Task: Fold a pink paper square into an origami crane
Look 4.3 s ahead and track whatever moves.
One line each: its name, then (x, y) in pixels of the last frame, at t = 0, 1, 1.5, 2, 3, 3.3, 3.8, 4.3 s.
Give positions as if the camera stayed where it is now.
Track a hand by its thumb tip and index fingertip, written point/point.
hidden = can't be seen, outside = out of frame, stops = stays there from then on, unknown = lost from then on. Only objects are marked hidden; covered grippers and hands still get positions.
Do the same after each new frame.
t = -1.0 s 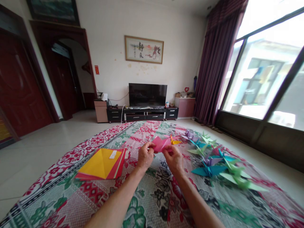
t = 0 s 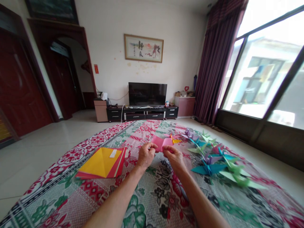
left hand: (153, 149)/(157, 148) (154, 147)/(157, 145) (155, 148)/(158, 145) (155, 149)/(159, 145) (154, 148)/(159, 148) (153, 148)/(157, 149) (156, 149)/(160, 148) (160, 148)/(162, 145)

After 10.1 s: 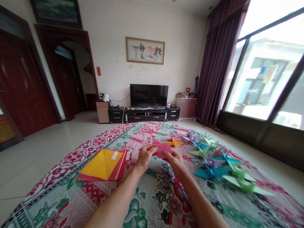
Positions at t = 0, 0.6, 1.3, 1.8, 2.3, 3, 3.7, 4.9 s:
pink origami paper: (162, 149) (162, 147) (162, 148) (163, 149) (162, 149) (163, 153) (163, 160) (164, 164)
left hand: (157, 148)/(158, 147) (157, 147)/(159, 146) (155, 152)/(158, 151) (156, 151)/(159, 151) (159, 150)/(161, 150) (157, 154)/(161, 153) (158, 157)/(161, 157) (161, 157)/(165, 158)
right hand: (163, 151)/(160, 151) (163, 153)/(161, 150) (165, 155)/(164, 147) (163, 154)/(162, 148) (162, 154)/(164, 147) (163, 153)/(163, 148) (167, 152)/(166, 157) (167, 156)/(163, 158)

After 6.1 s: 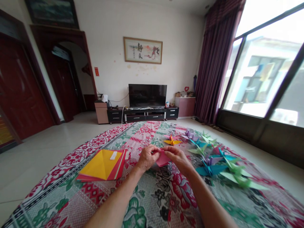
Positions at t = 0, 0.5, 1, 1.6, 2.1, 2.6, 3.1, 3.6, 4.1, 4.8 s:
pink origami paper: (162, 158) (165, 155) (165, 162) (152, 145) (155, 145) (156, 145) (158, 144) (158, 145) (160, 147) (165, 145)
left hand: (159, 153)/(161, 152) (163, 155)/(161, 143) (162, 155)/(164, 155) (149, 145)/(150, 147) (150, 145)/(150, 149) (150, 144)/(150, 151) (151, 145)/(151, 151) (151, 145)/(150, 151) (154, 146)/(152, 152) (158, 150)/(160, 153)
right hand: (165, 151)/(162, 150) (169, 148)/(167, 150) (164, 153)/(163, 155) (159, 152)/(160, 148) (156, 151)/(156, 153) (157, 151)/(157, 154) (158, 150)/(157, 153) (157, 152)/(158, 152) (161, 149)/(160, 149) (166, 146)/(167, 147)

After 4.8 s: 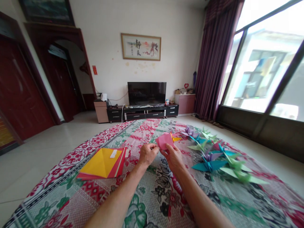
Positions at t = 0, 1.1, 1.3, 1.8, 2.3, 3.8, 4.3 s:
pink origami paper: (165, 142) (164, 139) (163, 141) (163, 141) (163, 141) (159, 142) (155, 141)
left hand: (157, 147)/(159, 150) (161, 147)/(162, 145) (160, 148)/(163, 146) (162, 148)/(164, 145) (158, 147)/(160, 142) (158, 145)/(159, 146) (155, 144)/(155, 144)
right hand: (166, 143)/(167, 144) (165, 145)/(167, 146) (166, 144)/(166, 145) (165, 145)/(164, 144) (162, 147)/(163, 146) (157, 148)/(158, 146) (159, 147)/(159, 146)

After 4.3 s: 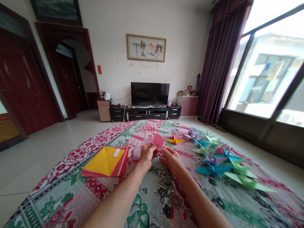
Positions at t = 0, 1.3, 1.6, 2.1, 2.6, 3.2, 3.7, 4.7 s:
pink origami paper: (158, 142) (163, 142) (163, 143) (163, 144) (163, 145) (164, 149) (163, 149) (165, 151)
left hand: (158, 145)/(158, 145) (164, 151)/(165, 147) (164, 150)/(164, 146) (165, 151)/(165, 146) (165, 151)/(165, 146) (164, 151)/(165, 149) (164, 150)/(162, 144) (164, 151)/(165, 152)
right hand: (162, 149)/(162, 147) (163, 150)/(162, 152) (164, 149)/(164, 150) (164, 150)/(163, 148) (164, 149)/(163, 149) (165, 151)/(164, 150) (170, 145)/(164, 147) (166, 149)/(164, 148)

